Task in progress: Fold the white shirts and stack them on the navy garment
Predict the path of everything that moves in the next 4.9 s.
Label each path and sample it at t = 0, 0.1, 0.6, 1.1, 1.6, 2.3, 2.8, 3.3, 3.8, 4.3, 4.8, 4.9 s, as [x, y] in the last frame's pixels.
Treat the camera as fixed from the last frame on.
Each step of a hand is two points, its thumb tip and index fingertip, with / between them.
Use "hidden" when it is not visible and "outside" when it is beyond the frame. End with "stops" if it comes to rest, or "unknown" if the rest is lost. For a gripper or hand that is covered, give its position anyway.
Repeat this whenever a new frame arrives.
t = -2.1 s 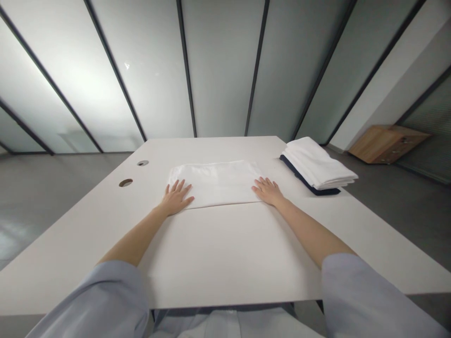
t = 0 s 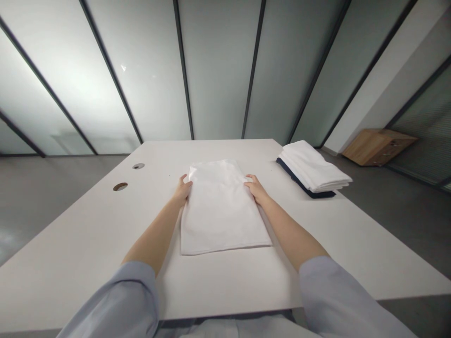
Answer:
white shirt: [221, 202] [221, 202] [222, 204] [220, 196] [220, 178] [221, 182] [221, 182] [221, 183] [220, 185] [219, 187] [220, 190] [221, 191]
left hand: [194, 181]/[187, 176] [193, 182]/[193, 176] [199, 194]/[200, 181] [195, 179]/[194, 175] [197, 156]/[196, 154] [195, 199]/[199, 188] [198, 196]/[196, 186] [194, 196]/[199, 190] [191, 184]/[192, 189] [192, 183]/[189, 173] [208, 196]/[201, 183] [206, 196]/[200, 183]
right hand: [244, 184]/[244, 177] [244, 185]/[241, 179] [246, 191]/[238, 180] [251, 177]/[248, 175] [251, 154]/[252, 152] [249, 199]/[242, 188] [245, 193]/[242, 191] [247, 198]/[241, 190] [249, 185]/[248, 190] [245, 183]/[247, 174] [235, 190]/[235, 188] [236, 188]/[237, 190]

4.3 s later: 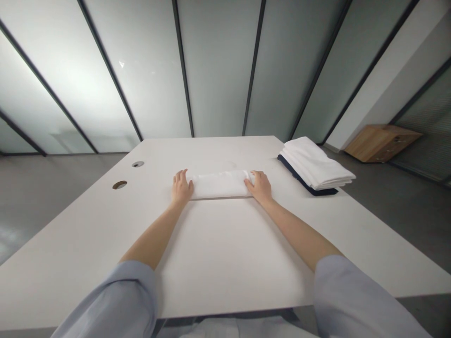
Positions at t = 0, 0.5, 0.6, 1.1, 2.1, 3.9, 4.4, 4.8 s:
white shirt: [220, 185] [220, 188] [221, 189] [219, 191] [258, 188] [310, 157] [318, 155] [318, 155]
left hand: [192, 181]/[189, 170] [208, 194]/[201, 180] [207, 194]/[200, 180] [199, 186]/[190, 175] [189, 181]/[183, 175] [189, 184]/[182, 175] [191, 185]/[188, 175] [201, 187]/[198, 179]
right hand: [245, 180]/[248, 172] [235, 188]/[235, 186] [236, 186]/[237, 188] [228, 189]/[227, 186] [264, 189]/[266, 188] [313, 154]/[321, 155] [326, 143]/[328, 139] [246, 180]/[245, 174]

